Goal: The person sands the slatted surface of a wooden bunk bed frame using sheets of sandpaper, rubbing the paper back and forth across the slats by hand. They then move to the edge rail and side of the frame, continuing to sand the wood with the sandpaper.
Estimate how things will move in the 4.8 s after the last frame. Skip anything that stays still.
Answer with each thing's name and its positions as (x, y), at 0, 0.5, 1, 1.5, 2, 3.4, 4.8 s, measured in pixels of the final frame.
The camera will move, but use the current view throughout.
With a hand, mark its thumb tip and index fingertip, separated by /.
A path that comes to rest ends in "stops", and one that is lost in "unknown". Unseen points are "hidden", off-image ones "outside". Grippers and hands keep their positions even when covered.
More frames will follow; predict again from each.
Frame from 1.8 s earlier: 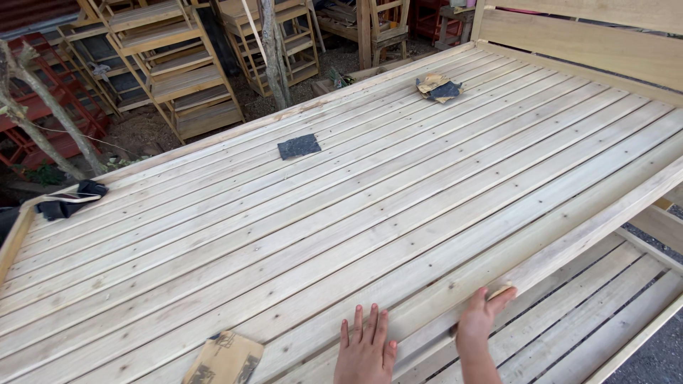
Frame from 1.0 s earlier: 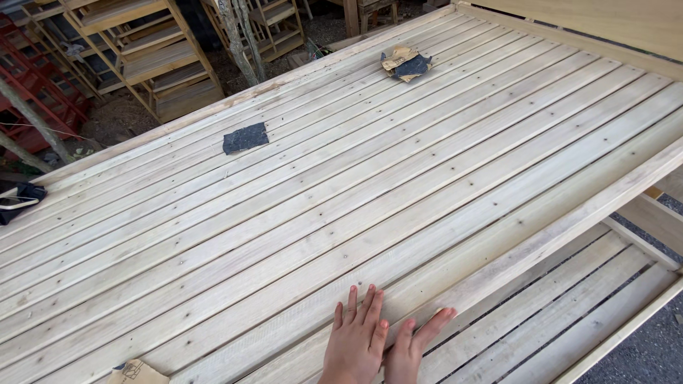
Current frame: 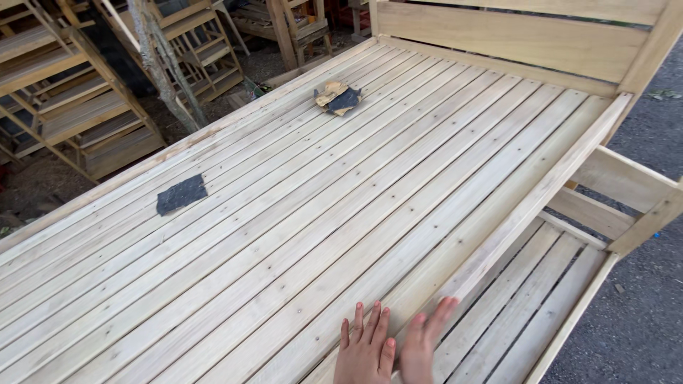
worn tan-backed 3M sandpaper sheet: hidden hidden hidden hidden (558, 179) (508, 144) (508, 144)
black sandpaper sheet with tan back: (344, 100) (344, 100) (344, 100) (344, 100) (344, 100) (344, 100) (375, 104)
left hand: (391, 339)/(383, 309) (436, 280)/(423, 257) (464, 252)/(445, 238) (486, 230)/(473, 219) (514, 192)/(498, 186) (395, 178)/(374, 172) (367, 140)/(332, 143)
right hand: (423, 303)/(455, 285) (453, 257)/(487, 240) (493, 218)/(513, 214) (536, 188)/(552, 182) (578, 149)/(581, 151) (420, 154)/(417, 138) (387, 103)/(383, 97)

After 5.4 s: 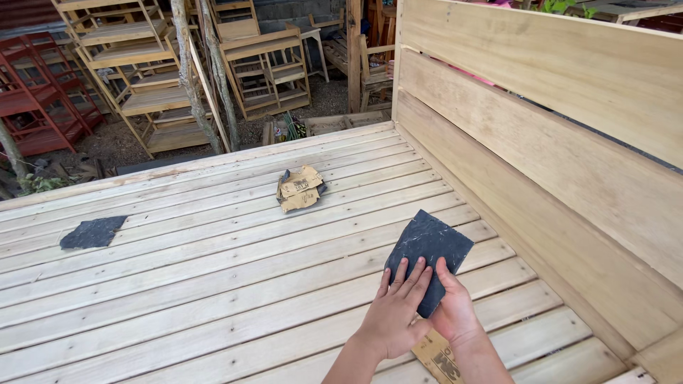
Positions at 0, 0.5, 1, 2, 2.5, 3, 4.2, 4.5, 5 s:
black sandpaper sheet with tan back: (429, 254) (540, 319) outside outside outside outside outside outside outside
left hand: (429, 322)/(427, 268) (458, 364)/(445, 321) outside/(504, 374) outside/(507, 382) outside/(512, 383) outside outside outside (527, 382)/(514, 352)
right hand: (442, 260)/(415, 259) (527, 321)/(543, 304) outside outside outside outside/(568, 383) outside outside outside

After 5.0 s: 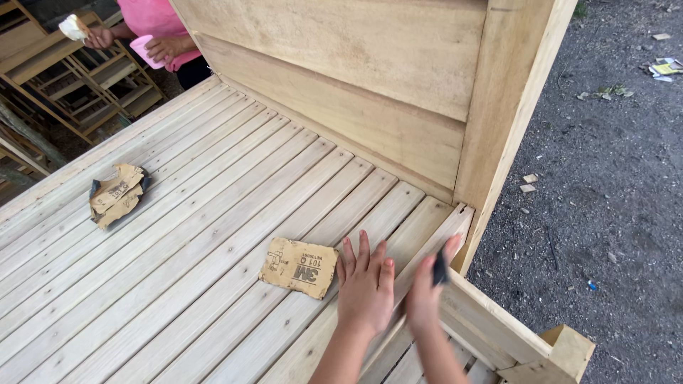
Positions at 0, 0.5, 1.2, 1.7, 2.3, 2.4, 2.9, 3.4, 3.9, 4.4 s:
black sandpaper sheet with tan back: (440, 268) (450, 254) (463, 242) (422, 297) (462, 257) (462, 258) (468, 251) (442, 277) (424, 292) (462, 245)
left hand: (389, 261)/(380, 240) (381, 259)/(351, 237) (383, 255)/(357, 237) (384, 256)/(361, 238) (382, 258)/(360, 242) (384, 257)/(360, 241) (382, 257)/(360, 244) (383, 256)/(363, 243) stops
right hand: (426, 259)/(455, 240) (437, 256)/(459, 236) (444, 249)/(463, 233) (420, 278)/(440, 257) (452, 249)/(427, 243) (459, 243)/(437, 239) (467, 234)/(447, 234) (445, 256)/(440, 252) (420, 273)/(445, 251) (450, 246)/(467, 226)

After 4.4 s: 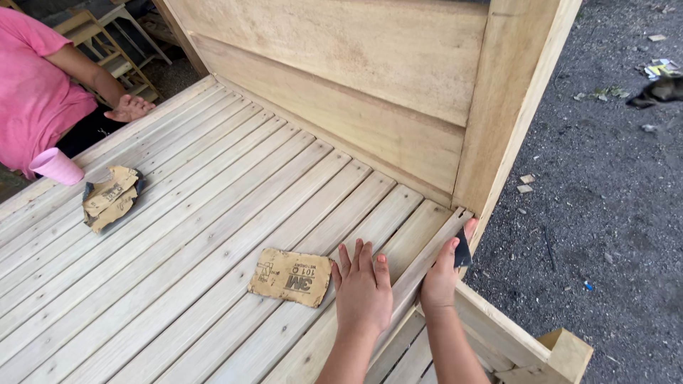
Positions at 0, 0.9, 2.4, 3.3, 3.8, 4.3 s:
black sandpaper sheet with tan back: (461, 249) (424, 298) (422, 313) (426, 298) (458, 260) (468, 254)
left hand: (380, 258)/(366, 244) (384, 254)/(352, 230) (383, 253)/(356, 233) (383, 252)/(359, 233) stops
right hand: (449, 250)/(466, 230) (423, 274)/(450, 249) (423, 285)/(440, 254) (424, 279)/(445, 260) (450, 260)/(435, 249) (460, 247)/(435, 239)

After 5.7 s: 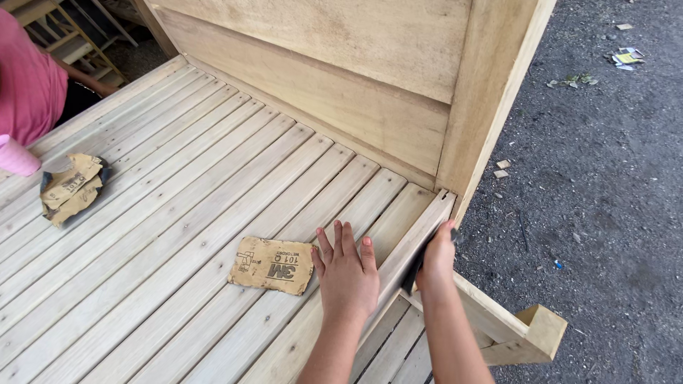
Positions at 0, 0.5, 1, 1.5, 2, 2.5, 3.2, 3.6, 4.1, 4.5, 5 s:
black sandpaper sheet with tan back: (416, 267) (419, 278) (424, 272) (408, 288) (420, 267) (442, 235) (426, 250) (422, 260) (446, 230) (437, 242) (443, 227)
right hand: (450, 219)/(424, 223) (452, 218)/(432, 217) (445, 232)/(419, 230) (414, 260)/(427, 250) (412, 254)/(433, 235) (426, 240)/(436, 224) (412, 241)/(440, 219) (412, 247)/(435, 224) (428, 235)/(445, 215) (423, 245)/(439, 227) (431, 228)/(446, 210)

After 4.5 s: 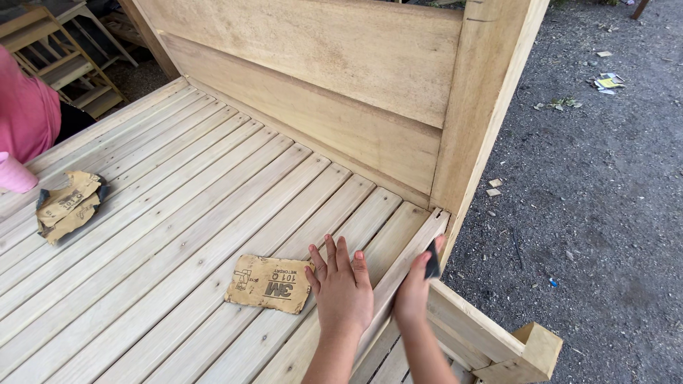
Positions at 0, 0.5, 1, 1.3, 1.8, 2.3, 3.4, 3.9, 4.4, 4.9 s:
black sandpaper sheet with tan back: (432, 260) (438, 246) (433, 255) (425, 266) (433, 256) (435, 249) (393, 309) (393, 301) (410, 285) (427, 263)
right hand: (419, 263)/(434, 245) (427, 247)/(441, 228) (424, 253)/(435, 234) (417, 258)/(434, 238) (424, 250)/(440, 232) (425, 248)/(441, 228) (391, 288)/(413, 257) (390, 292)/(412, 257) (400, 274)/(425, 250) (416, 258)/(436, 242)

